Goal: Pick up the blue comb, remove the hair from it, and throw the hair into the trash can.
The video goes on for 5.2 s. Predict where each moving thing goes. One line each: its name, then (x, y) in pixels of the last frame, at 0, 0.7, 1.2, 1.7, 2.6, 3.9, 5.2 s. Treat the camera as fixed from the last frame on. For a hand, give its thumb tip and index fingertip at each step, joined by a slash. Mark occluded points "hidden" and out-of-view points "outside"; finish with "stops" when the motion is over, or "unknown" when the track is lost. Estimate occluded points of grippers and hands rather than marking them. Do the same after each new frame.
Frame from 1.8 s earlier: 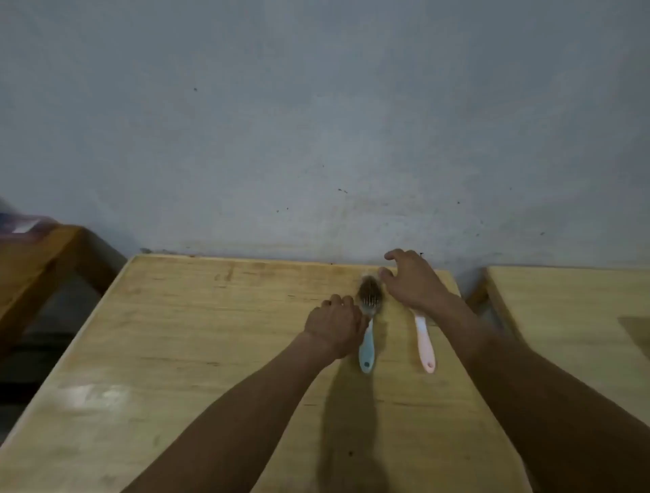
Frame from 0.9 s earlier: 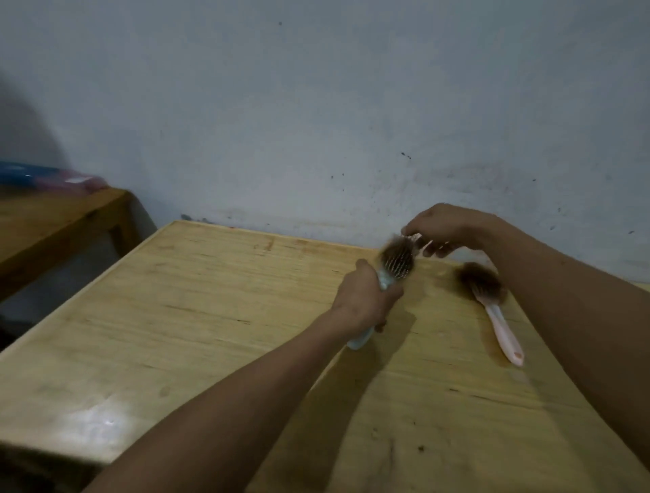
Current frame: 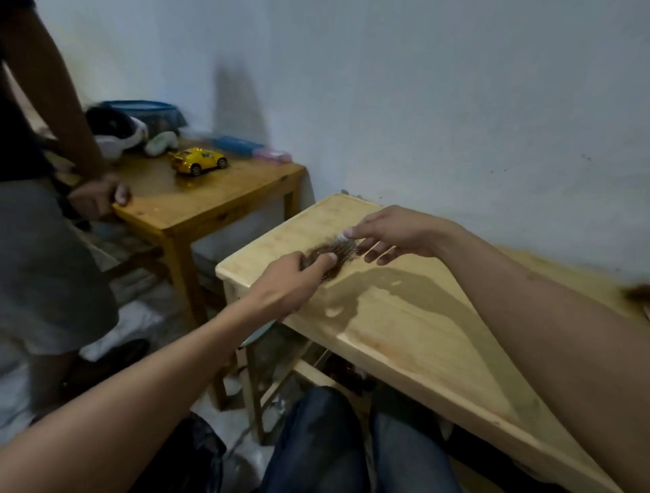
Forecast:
light blue comb: (313, 266) (157, 320) (69, 413) outside outside outside outside
clump of brown hair: (329, 254) (168, 314) (87, 399) (48, 480) outside outside outside
left hand: (333, 251)/(318, 269) (165, 313)/(166, 329) (91, 414)/(72, 423) outside outside outside outside
right hand: (345, 233)/(351, 240) (205, 295)/(200, 286) (130, 370)/(134, 369) (119, 418)/(125, 422) (80, 460)/(89, 464) (131, 403)/(138, 411) (56, 455)/(72, 461)

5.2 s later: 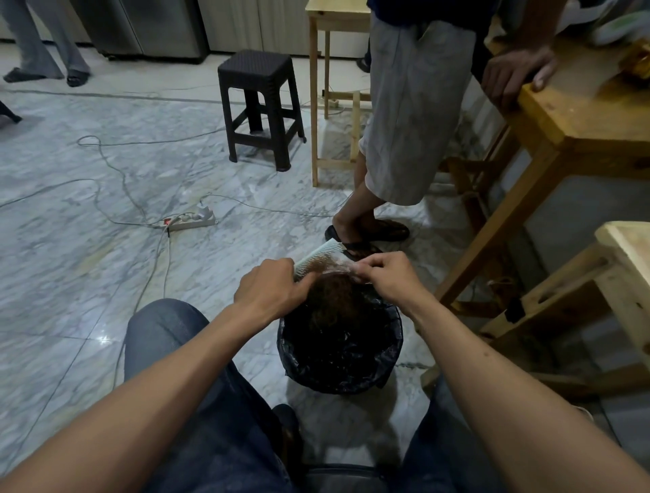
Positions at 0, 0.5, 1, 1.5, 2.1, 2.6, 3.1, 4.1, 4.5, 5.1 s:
light blue comb: (302, 266) (303, 264) (301, 264) (308, 255) (300, 243) (289, 240) (317, 252) (312, 242) (314, 236) (317, 244)
clump of brown hair: (331, 292) (336, 295) (333, 297) (332, 294) (349, 300) (337, 300) (337, 304) (331, 308) (343, 336) (343, 336)
left hand: (318, 267)/(284, 285) (322, 270)/(287, 285) (316, 269)/(287, 285) (326, 256)/(294, 273) (317, 244)/(291, 259) (286, 256)/(283, 256) (310, 263)/(306, 260) (297, 260)/(299, 257) (307, 246)/(304, 239) (313, 248)/(305, 247)
right hand: (351, 264)/(353, 276) (359, 269)/(356, 250) (363, 263)/(366, 270) (339, 285)/(341, 264) (359, 297)/(355, 270) (360, 280)/(364, 284) (338, 243)/(341, 251) (348, 265)/(348, 273) (349, 276)/(347, 256) (369, 236)/(368, 242)

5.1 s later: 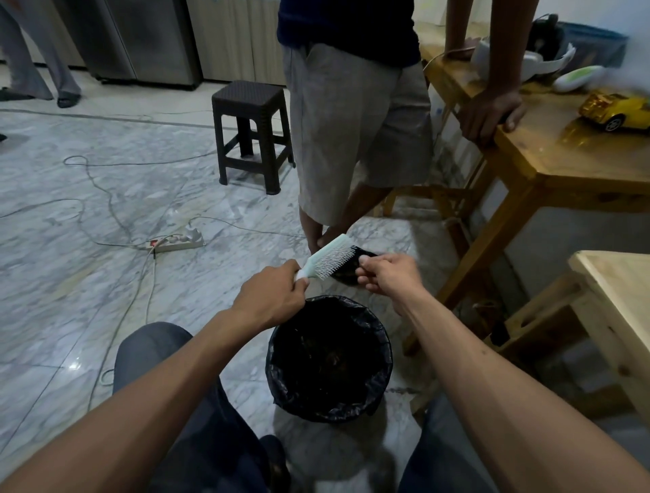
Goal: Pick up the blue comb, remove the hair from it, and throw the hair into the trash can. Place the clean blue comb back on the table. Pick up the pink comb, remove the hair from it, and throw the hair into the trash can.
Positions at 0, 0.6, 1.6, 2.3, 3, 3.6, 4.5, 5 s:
light blue comb: (310, 268) (295, 275) (604, 169) outside outside outside stops
left hand: (306, 273)/(298, 271) (288, 281)/(279, 280) (606, 190)/(595, 173) outside outside unknown
right hand: (360, 260)/(359, 266) (358, 269)/(353, 285) outside outside outside unknown

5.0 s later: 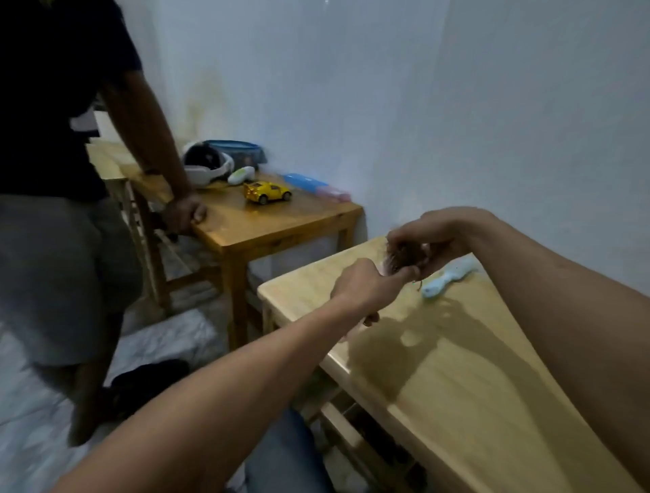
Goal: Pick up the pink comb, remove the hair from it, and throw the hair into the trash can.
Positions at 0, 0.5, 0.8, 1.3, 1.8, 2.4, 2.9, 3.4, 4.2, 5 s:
pink comb: (387, 269) (166, 328) (93, 391) outside (20, 486) (15, 464) outside (3, 446) outside outside
clump of brown hair: (404, 255) (206, 310) (143, 371) (90, 468) (93, 473) (92, 468) (94, 452) (90, 457) (90, 475) (79, 480)
left hand: (415, 266)/(381, 286) (191, 329)/(170, 347) (125, 391)/(83, 419) (47, 486)/outside (46, 471)/outside (40, 455)/outside (20, 444)/outside (29, 435)/outside (28, 441)/outside outside
right hand: (392, 248)/(400, 260) (200, 291)/(211, 289) (153, 350)/(151, 351) (166, 373)/(170, 383) (108, 447)/(113, 444) (112, 438)/(114, 417) (138, 433)/(146, 429) (110, 440)/(103, 428) (118, 436)/(110, 418) (98, 432)/(93, 425)

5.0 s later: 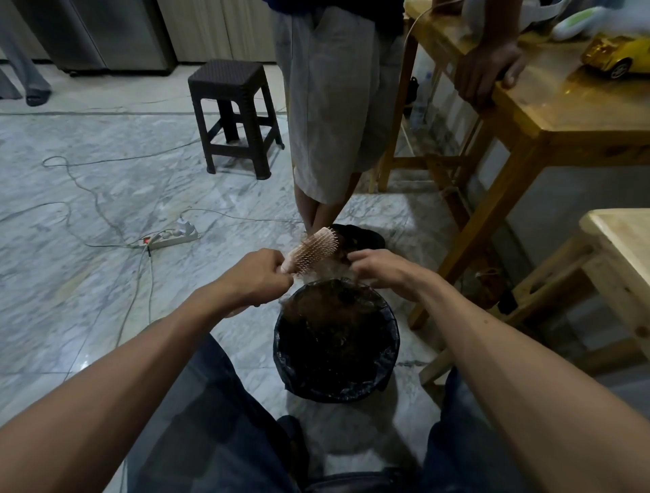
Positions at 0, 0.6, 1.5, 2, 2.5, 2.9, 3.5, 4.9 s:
pink comb: (296, 260) (288, 261) (303, 257) (272, 250) (301, 267) (302, 263) (300, 259) (320, 263)
clump of brown hair: (327, 300) (326, 306) (339, 308) (326, 310) (319, 320) (322, 326) (315, 320) (333, 314)
left hand: (284, 278)/(279, 282) (289, 276)/(278, 276) (291, 275)/(289, 275) (264, 268)/(259, 268) (288, 279)/(286, 269) (290, 277)/(287, 270) (285, 275)/(282, 269) (309, 280)/(311, 275)
right hand: (351, 276)/(344, 266) (371, 286)/(367, 279) (341, 287)/(342, 269) (357, 268)/(357, 276) (328, 240)/(331, 225) (360, 234)/(356, 246) (352, 247)/(362, 237) (340, 299)/(344, 264)

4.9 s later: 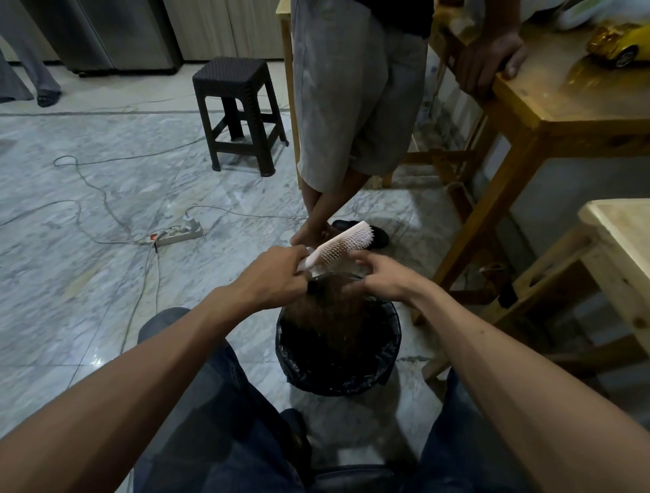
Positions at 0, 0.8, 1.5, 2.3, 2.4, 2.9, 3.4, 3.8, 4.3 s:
pink comb: (318, 256) (299, 247) (289, 240) (291, 242) (292, 244) (298, 250) (295, 261) (321, 268) (339, 251)
clump of brown hair: (331, 307) (356, 312) (336, 320) (336, 344) stops
left hand: (307, 273)/(308, 269) (288, 259)/(288, 254) (277, 256)/(275, 254) (277, 258)/(276, 255) (280, 258)/(278, 254) (289, 262)/(286, 252) (287, 275)/(280, 270) (316, 287)/(309, 281) (328, 278)/(324, 265)
right hand: (338, 292)/(343, 259) (340, 291)/(326, 264) (344, 274)/(336, 256) (354, 289)/(338, 276) (351, 295)/(340, 270) (336, 230)/(337, 245) (353, 252)/(348, 258) (352, 238)/(350, 244) (371, 214)/(372, 220)

